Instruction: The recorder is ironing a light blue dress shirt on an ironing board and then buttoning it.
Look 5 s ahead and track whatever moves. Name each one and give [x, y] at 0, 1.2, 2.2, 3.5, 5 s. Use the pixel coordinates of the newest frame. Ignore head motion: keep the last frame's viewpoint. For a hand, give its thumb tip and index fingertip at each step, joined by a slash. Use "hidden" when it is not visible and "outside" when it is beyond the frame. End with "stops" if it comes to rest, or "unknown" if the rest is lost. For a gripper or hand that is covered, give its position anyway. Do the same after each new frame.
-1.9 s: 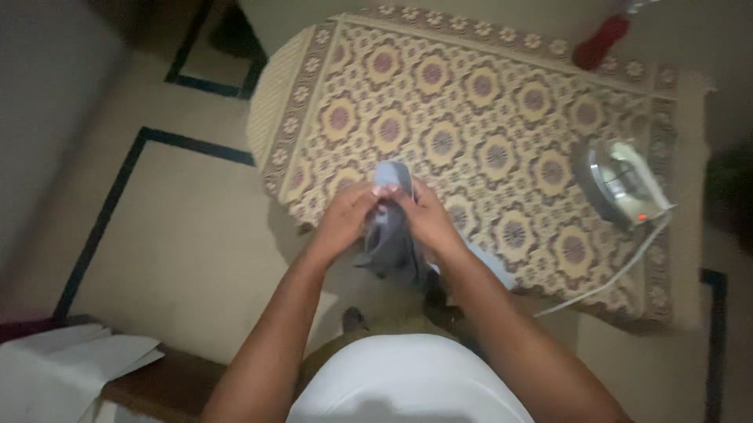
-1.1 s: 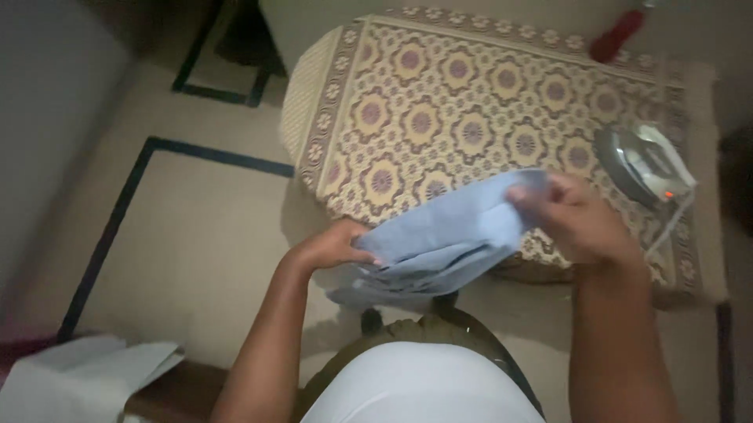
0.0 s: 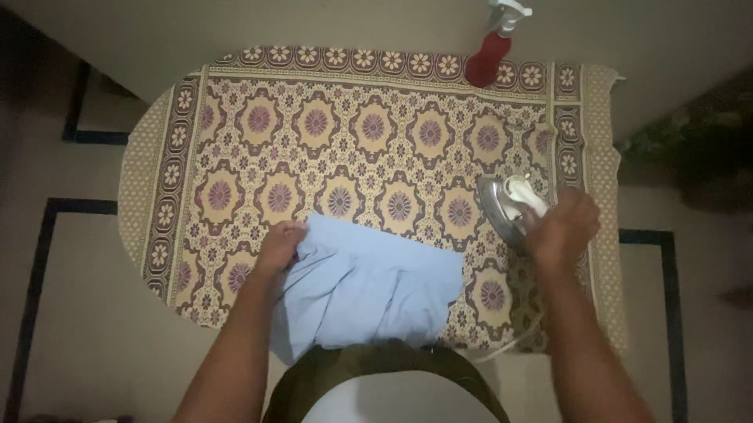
light blue shirt: [371, 288] [345, 295] [363, 280] [366, 283] [352, 284]
white and silver clothes iron: [518, 206] [361, 234] [388, 225] [409, 235] [379, 233]
left hand: [307, 229]/[304, 228] [289, 240]/[289, 242] [294, 242]/[285, 222] [331, 259]/[298, 228] [321, 273]/[284, 225]
right hand: [527, 204]/[560, 192] [350, 242]/[355, 226] [376, 235]/[391, 218] [399, 240]/[407, 228] [366, 238]/[382, 221]

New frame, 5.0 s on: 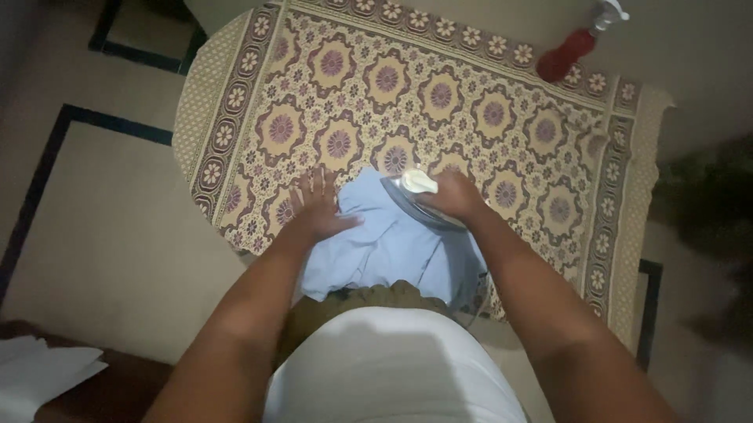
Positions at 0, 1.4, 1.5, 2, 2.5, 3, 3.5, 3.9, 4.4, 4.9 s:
light blue shirt: [388, 244] [402, 240] [399, 240] [398, 237] [400, 246] [392, 240] [406, 244] [410, 239] [397, 256] [319, 307]
white and silver clothes iron: [432, 197] [591, 188] [586, 186] [611, 192] [617, 227] [602, 257] stops
left hand: [361, 228]/[330, 173] [447, 252]/[442, 215] [450, 252]/[441, 215] [448, 250]/[439, 214] [451, 247]/[441, 209] [441, 248]/[432, 212] [428, 235]/[416, 202] [350, 195]/[333, 183] [373, 219]/[370, 216] [305, 280]/[306, 275]
right hand: [415, 201]/[431, 189] [585, 166]/[591, 167] [584, 163]/[588, 167] [605, 188]/[611, 191] [598, 244]/[617, 245] [574, 272]/[588, 276] [566, 277]/[583, 286] [499, 281]/[510, 279] [391, 246]/[398, 210] [303, 297]/[315, 272]

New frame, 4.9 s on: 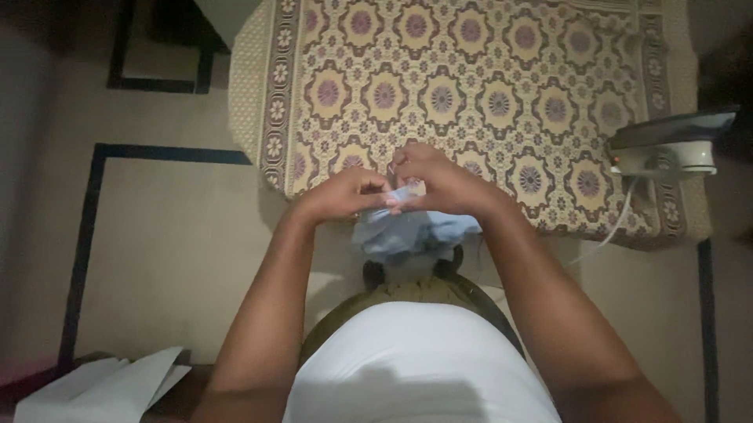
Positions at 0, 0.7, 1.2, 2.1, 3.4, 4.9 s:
light blue shirt: [409, 226] [431, 224] [468, 241] [461, 191] [461, 197] [446, 203]
white and silver clothes iron: [668, 145] [668, 145] [668, 145] [668, 145] [601, 133] [512, 141]
left hand: [390, 205]/[387, 205] [390, 220]/[378, 219] [408, 224]/[400, 226] [416, 149]/[403, 149] [417, 144]/[403, 142] [408, 145]/[407, 146]
right hand: [396, 214]/[402, 189] [523, 205]/[521, 200] [578, 215]/[575, 216] [544, 155]/[551, 154] [594, 149]/[595, 129] [496, 153]/[499, 141]

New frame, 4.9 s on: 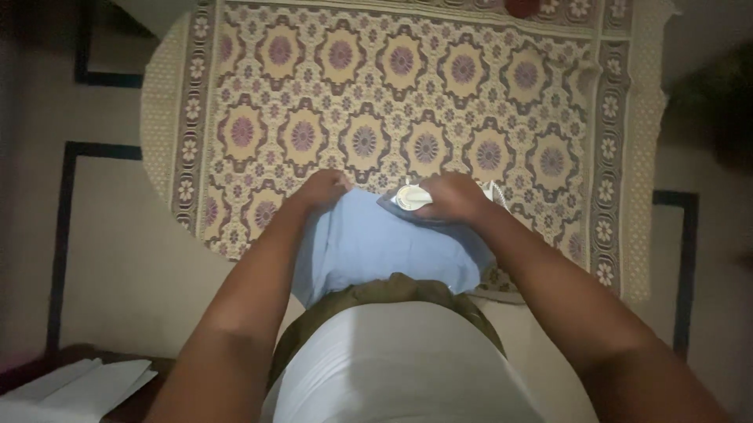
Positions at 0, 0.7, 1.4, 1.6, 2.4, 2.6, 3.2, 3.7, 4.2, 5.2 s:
light blue shirt: [382, 249] [368, 243] [370, 249] [367, 247] [370, 246] [375, 245] [373, 244] [383, 241] stops
white and silver clothes iron: [438, 202] [391, 185] [395, 197] [392, 189] [402, 196] [409, 198] [391, 189] [442, 202] [414, 191] [504, 199]
left hand: [343, 187]/[345, 187] [315, 191]/[304, 169] [315, 196]/[291, 167] [316, 198]/[292, 167] [316, 196]/[291, 166] [316, 195]/[290, 166] [316, 196]/[291, 165] [318, 195]/[291, 166] [317, 195]/[292, 166] [397, 236]/[381, 197]
right hand: [421, 215]/[429, 198] [371, 194]/[376, 178] [378, 207]/[384, 191] [374, 199]/[381, 184] [381, 205]/[388, 192] [389, 208]/[396, 191] [373, 198]/[382, 184] [433, 214]/[439, 201] [405, 203]/[408, 189] [487, 201]/[500, 192]

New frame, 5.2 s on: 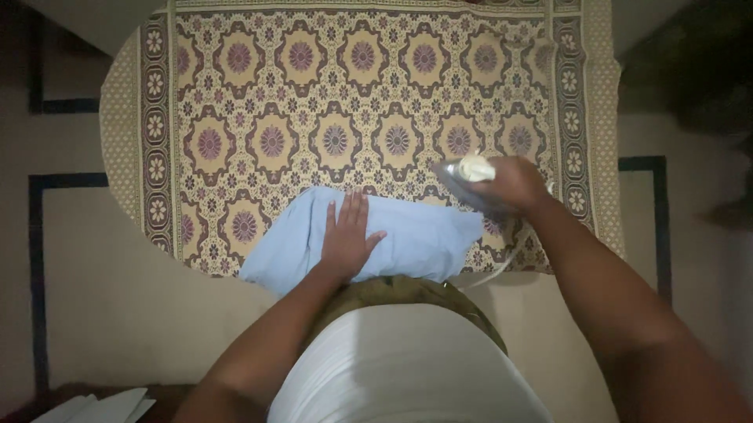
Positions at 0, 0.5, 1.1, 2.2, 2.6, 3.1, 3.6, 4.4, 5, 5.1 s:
light blue shirt: [371, 237] [367, 240] [359, 242] [364, 243] [337, 250] [391, 263] [413, 274] [418, 293] [355, 324] [347, 329]
white and silver clothes iron: [485, 184] [531, 120] [552, 113] [543, 158] stops
left hand: [383, 233]/[363, 196] [370, 213]/[368, 202] [367, 208]/[363, 195] [378, 223]/[378, 217] [386, 276]/[394, 266] [380, 275]/[387, 268] [380, 264]/[385, 239] [384, 303]/[378, 274] [287, 299]/[297, 278] [276, 297]/[284, 278]
right hand: [469, 188]/[482, 177] [526, 94]/[538, 100] [547, 118]/[564, 113] [487, 217]/[518, 225] [416, 225]/[414, 232] [450, 239]/[449, 233] [470, 256]/[468, 244] [491, 269]/[480, 254] [440, 313]/[444, 309] [438, 316]/[442, 308]

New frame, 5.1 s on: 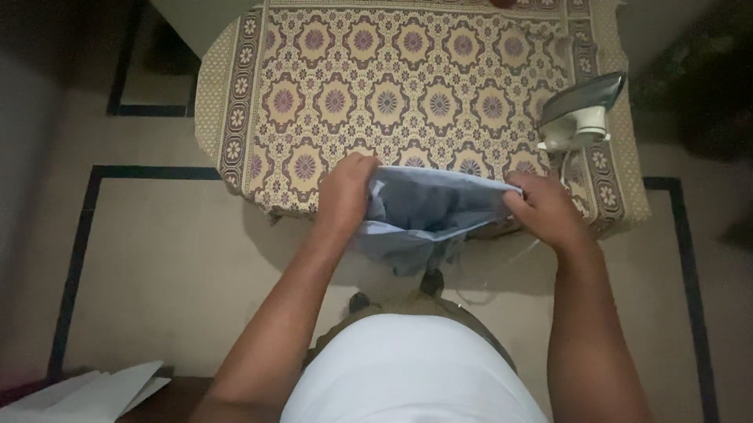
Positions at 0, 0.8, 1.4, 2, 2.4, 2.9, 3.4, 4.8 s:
light blue shirt: [426, 211] [421, 121] [405, 171] [419, 161] [430, 166] [429, 155] [429, 141] [419, 142]
left hand: [369, 177]/[376, 163] [285, 30]/[303, 35] [317, 196]/[318, 182] [383, 155]/[391, 141] [393, 151]/[394, 148] [436, 147]/[430, 137] [431, 125]/[430, 120] [390, 96]/[388, 100]
right hand: [508, 197]/[511, 195] [593, 38]/[573, 61] [482, 225]/[504, 183] [485, 170]/[478, 143] [477, 153]/[484, 160] [494, 163]/[494, 138] [502, 139]/[505, 135] [452, 128]/[443, 122]

